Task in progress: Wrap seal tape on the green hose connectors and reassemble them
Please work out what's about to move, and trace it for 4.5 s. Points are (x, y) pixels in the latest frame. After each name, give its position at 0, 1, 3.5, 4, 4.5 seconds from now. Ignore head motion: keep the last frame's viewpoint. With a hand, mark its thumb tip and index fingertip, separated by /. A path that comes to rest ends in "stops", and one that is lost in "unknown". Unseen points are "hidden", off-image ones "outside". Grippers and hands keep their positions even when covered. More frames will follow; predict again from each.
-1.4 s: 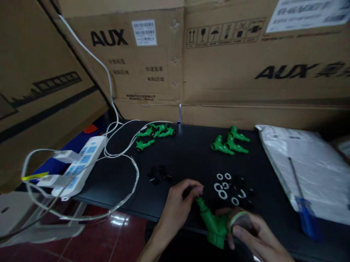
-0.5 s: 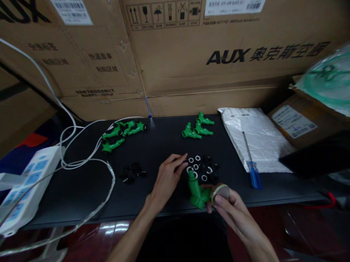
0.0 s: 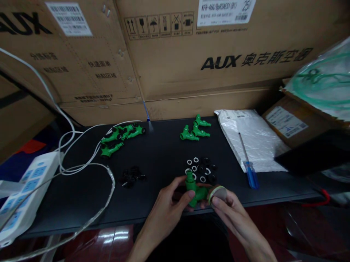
green Y hose connector: (195, 192) (186, 137) (190, 129) stops
seal tape spool: (218, 196) (228, 193) (233, 169) stops
blue-handled screwdriver: (248, 166) (248, 166) hidden (271, 164) (275, 152)
green Y hose connector with black fittings: (110, 150) (110, 150) (105, 149) (171, 186) (173, 188)
left hand: (195, 191)/(195, 180) (186, 143)/(185, 130) (113, 149)/(115, 141) (172, 188)/(175, 176) (179, 184)/(183, 177)
right hand: (211, 196)/(208, 203) (229, 192)/(221, 198) unknown

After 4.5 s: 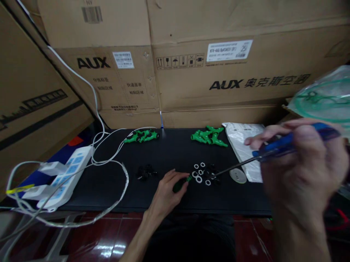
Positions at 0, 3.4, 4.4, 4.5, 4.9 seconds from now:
blue-handled screwdriver: (265, 154) (184, 128) (178, 126) (182, 123) (181, 124)
left hand: (187, 182)/(191, 175) (185, 183)/(185, 180) (185, 182)/(185, 176) stops
right hand: (290, 132)/(293, 129) (187, 124)/(183, 130) (190, 124)/(177, 131) (195, 124)/(181, 127) (196, 122)/(186, 125)

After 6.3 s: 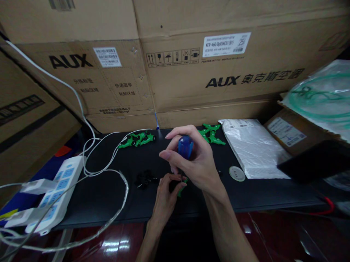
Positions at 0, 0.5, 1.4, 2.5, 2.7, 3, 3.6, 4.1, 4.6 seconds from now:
blue-handled screwdriver: (185, 150) (187, 150) (197, 152) (193, 186) (192, 186) (191, 188) (193, 188) stops
right hand: (159, 158)/(169, 140) (154, 155)/(166, 144) (175, 144)/(172, 145) (185, 185)/(181, 180) (185, 186)/(180, 180) (184, 186)/(181, 181) (183, 185)/(183, 180) stops

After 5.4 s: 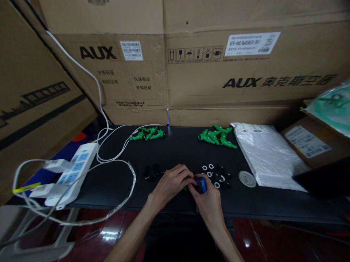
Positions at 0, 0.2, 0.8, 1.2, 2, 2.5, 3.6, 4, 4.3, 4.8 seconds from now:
blue-handled screwdriver: (202, 186) (202, 186) (205, 186) (204, 187) (185, 190) (166, 188) (222, 156) (217, 152) (204, 150) (200, 140)
small black valve knob: hidden hidden hidden (192, 181) (175, 187) (158, 180) (180, 178) (181, 179) (180, 180) (180, 183)
left hand: (195, 179)/(193, 180) (196, 180)/(192, 179) (187, 178)/(188, 180) (186, 187)/(189, 189) (160, 188)/(162, 186) (151, 187)/(154, 180) (185, 181)/(188, 173) stops
right hand: (191, 182)/(193, 178) (192, 181)/(193, 177) (190, 179)/(193, 178) (190, 181)/(193, 179) (174, 190)/(173, 182) (163, 188)/(159, 177) (253, 127)/(218, 151) (242, 125)/(215, 149) (215, 127)/(204, 139) (190, 130)/(197, 136)

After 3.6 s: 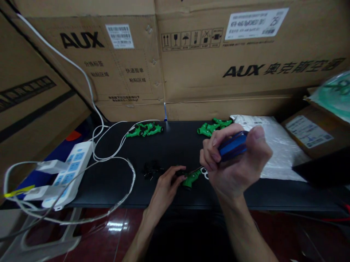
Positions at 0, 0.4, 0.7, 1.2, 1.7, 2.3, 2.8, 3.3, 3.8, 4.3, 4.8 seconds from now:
blue-handled screwdriver: (224, 152) (218, 148) (204, 146) (199, 135) (178, 143) (181, 145) (185, 144) (180, 146) stops
right hand: (261, 118)/(220, 147) (247, 117)/(216, 144) (216, 119)/(203, 134) (187, 124)/(195, 131) (170, 126)/(184, 128) (174, 140)/(185, 133) (183, 135)/(189, 130) (181, 134)/(177, 133) (178, 134)/(175, 134) (181, 133)/(170, 139) (185, 130)/(163, 139)

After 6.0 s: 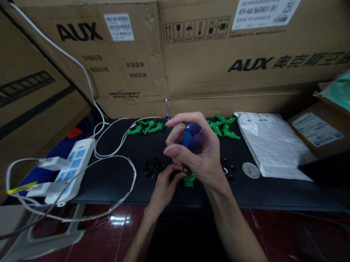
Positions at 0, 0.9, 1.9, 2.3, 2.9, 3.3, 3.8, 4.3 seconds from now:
blue-handled screwdriver: (191, 140) (186, 140) (183, 143) (196, 142) (239, 152) (202, 179) (196, 180) (198, 181)
left hand: (182, 173)/(185, 172) (182, 172)/(184, 173) (183, 173)/(186, 173) (185, 175)/(187, 171) (185, 174)/(189, 174) (185, 174)/(191, 175) (182, 172)/(187, 173) (158, 175)/(162, 173)
right hand: (159, 154)/(171, 128) (154, 156)/(163, 137) (153, 159)/(164, 140) (158, 155)/(168, 139) (214, 139)/(213, 147) (190, 181)/(189, 170) (188, 181)/(185, 175) (188, 180)/(186, 171)

